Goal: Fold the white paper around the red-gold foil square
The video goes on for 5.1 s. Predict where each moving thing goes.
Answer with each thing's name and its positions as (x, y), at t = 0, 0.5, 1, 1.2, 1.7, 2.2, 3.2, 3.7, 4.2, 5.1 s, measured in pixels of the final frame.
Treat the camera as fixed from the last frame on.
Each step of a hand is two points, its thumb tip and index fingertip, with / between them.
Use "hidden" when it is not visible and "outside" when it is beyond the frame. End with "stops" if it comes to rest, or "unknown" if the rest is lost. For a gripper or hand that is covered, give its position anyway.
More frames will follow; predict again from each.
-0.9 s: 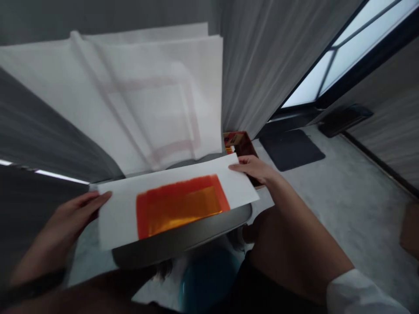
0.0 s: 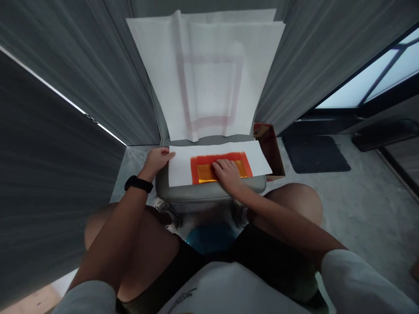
white paper sheet with red-gold foil square: (219, 164) (217, 164) (220, 164) (218, 163) (218, 165) (221, 168) (221, 165) (222, 170) (213, 180) (219, 173)
left hand: (175, 154)/(172, 156) (170, 154)/(169, 152) (221, 198)/(213, 179) (211, 196)/(199, 178) (192, 199)/(174, 185) (191, 205)/(177, 191) (193, 206)/(200, 201) (187, 207)/(190, 202) (216, 203)/(217, 208) (148, 179)/(146, 174)
right hand: (215, 171)/(210, 167) (212, 171)/(206, 161) (213, 169)/(208, 161) (217, 168)/(210, 159) (261, 164)/(258, 158) (270, 181)/(263, 180) (266, 170)/(265, 176) (269, 181)/(266, 182) (257, 197)/(253, 195) (264, 169)/(263, 165)

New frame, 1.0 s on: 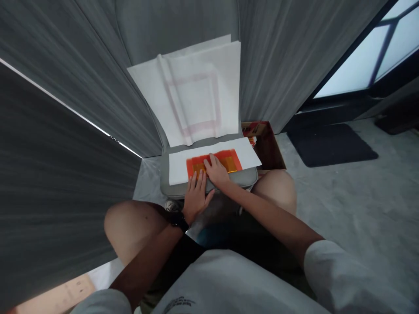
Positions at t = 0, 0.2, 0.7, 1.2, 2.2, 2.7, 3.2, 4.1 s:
white paper sheet with red-gold foil square: (213, 162) (213, 162) (212, 163) (211, 164) (212, 162) (212, 166) (204, 175) (208, 168)
left hand: (214, 191)/(207, 175) (205, 190)/(194, 176) (189, 193)/(174, 183) (188, 198)/(175, 187) (186, 197)/(193, 193) (182, 198)/(187, 195) (208, 195)/(212, 200) (152, 178)/(151, 175)
right hand: (208, 167)/(203, 160) (211, 165)/(205, 158) (253, 158)/(250, 153) (259, 171)/(256, 172) (255, 162)/(258, 168) (258, 172)/(258, 174) (246, 187)/(247, 187) (249, 161)/(251, 158)

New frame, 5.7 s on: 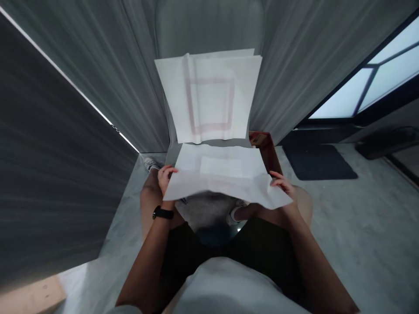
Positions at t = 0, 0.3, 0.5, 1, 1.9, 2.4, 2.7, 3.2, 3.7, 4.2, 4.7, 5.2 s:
white paper sheet with red-gold foil square: (221, 174) (221, 179) (222, 180) (219, 166) (208, 160) (212, 164) (203, 157) (211, 156) (204, 160) (203, 159) (203, 159) (204, 162)
right hand: (271, 184)/(272, 187) (265, 171)/(263, 175) (257, 172)/(260, 172) (263, 161)/(261, 162) (246, 194)/(242, 177) (235, 153)/(225, 156) (233, 147)/(228, 152) (255, 176)/(249, 169) (232, 162)/(232, 163) (229, 172)/(223, 165) (231, 171)/(228, 163) (231, 169)/(230, 163)

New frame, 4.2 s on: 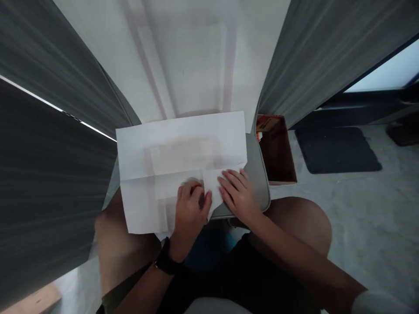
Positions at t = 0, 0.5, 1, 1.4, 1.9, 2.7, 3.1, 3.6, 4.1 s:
white paper sheet with red-gold foil square: (183, 171) (184, 171) (184, 178) (183, 179) (182, 180) (182, 176) stops
left hand: (208, 192)/(206, 195) (220, 212)/(216, 212) (220, 212)/(218, 216) (206, 207)/(206, 209) (219, 209)/(221, 190) (216, 207)/(218, 187) stops
right hand: (221, 190)/(214, 179) (225, 188)/(221, 175) (225, 184)/(224, 172) (226, 185)/(224, 172) (223, 186)/(223, 171) (224, 186)/(221, 171) (224, 186)/(222, 169) (225, 188)/(221, 173) (224, 187)/(219, 171)

